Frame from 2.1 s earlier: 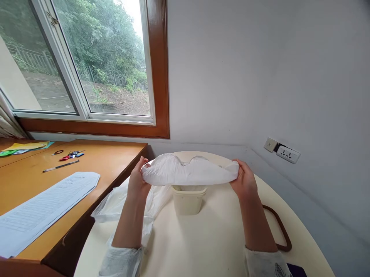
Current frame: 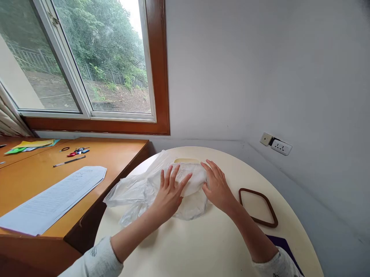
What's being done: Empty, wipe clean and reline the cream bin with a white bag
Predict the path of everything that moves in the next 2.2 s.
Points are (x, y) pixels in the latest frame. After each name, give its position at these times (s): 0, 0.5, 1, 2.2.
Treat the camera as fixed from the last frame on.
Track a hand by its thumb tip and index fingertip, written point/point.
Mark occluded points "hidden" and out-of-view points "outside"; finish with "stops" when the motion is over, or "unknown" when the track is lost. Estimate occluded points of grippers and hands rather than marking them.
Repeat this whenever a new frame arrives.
left hand: (180, 193)/(192, 174) (187, 207)/(198, 196) (189, 212)/(200, 202) (186, 210)/(201, 205)
right hand: (208, 182)/(201, 165) (203, 170)/(204, 162) (199, 154)/(198, 155) (194, 166)/(193, 166)

